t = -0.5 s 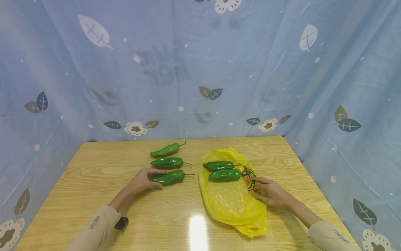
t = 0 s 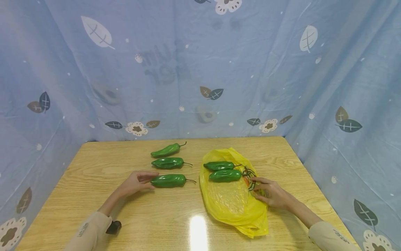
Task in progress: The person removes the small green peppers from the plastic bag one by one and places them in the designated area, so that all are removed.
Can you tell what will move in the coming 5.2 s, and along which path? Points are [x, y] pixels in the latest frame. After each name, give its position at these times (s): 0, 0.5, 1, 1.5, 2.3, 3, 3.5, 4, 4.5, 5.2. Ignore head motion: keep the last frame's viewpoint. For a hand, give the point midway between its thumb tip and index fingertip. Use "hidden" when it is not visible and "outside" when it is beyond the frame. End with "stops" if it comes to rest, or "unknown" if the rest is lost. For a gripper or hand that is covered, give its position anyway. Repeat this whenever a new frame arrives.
green pepper: [226, 176] [226, 176] [226, 176] [226, 176] [226, 176] [226, 176] [226, 176] [227, 176] [228, 178] [234, 184]
left hand: [156, 182] [142, 183] [142, 192] [163, 201] [206, 223] [236, 210] [234, 192] [228, 177] [228, 180] [233, 188]

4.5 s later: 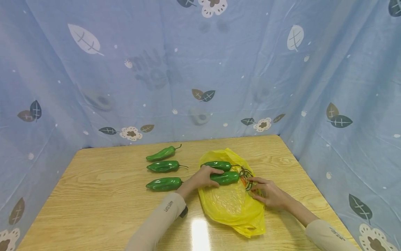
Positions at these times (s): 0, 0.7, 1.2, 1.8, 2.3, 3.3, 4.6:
green pepper: [224, 178] [230, 184] [229, 210] [220, 245] [202, 250] [163, 235] [117, 172]
left hand: [224, 180] [228, 188] [227, 214] [215, 247] outside [159, 236] [113, 175]

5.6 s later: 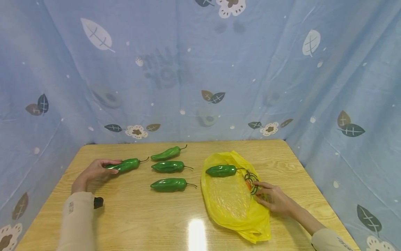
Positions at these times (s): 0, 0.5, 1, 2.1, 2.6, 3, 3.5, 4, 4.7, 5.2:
left hand: [119, 168] [123, 166] [119, 163] [102, 188] [126, 200] [153, 214] [181, 228] [212, 231] [234, 221] [236, 188]

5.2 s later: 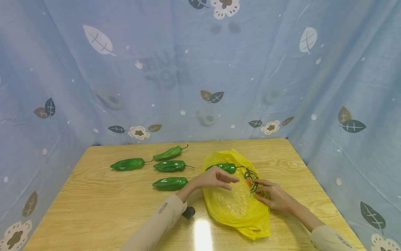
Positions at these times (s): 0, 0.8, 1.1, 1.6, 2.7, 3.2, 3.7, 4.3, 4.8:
green pepper: [222, 167] [222, 169] [221, 169] [222, 168] [226, 174] [232, 188] [232, 210] [223, 234] [203, 246]
left hand: [236, 186] [224, 169] [222, 171] [223, 168] [225, 178] [230, 190] [229, 213] [220, 237] [201, 248]

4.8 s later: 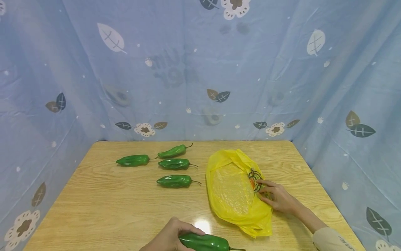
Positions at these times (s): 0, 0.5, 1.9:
green pepper: [205, 243] [176, 238] [117, 186]
left hand: [203, 245] [174, 238] [112, 188]

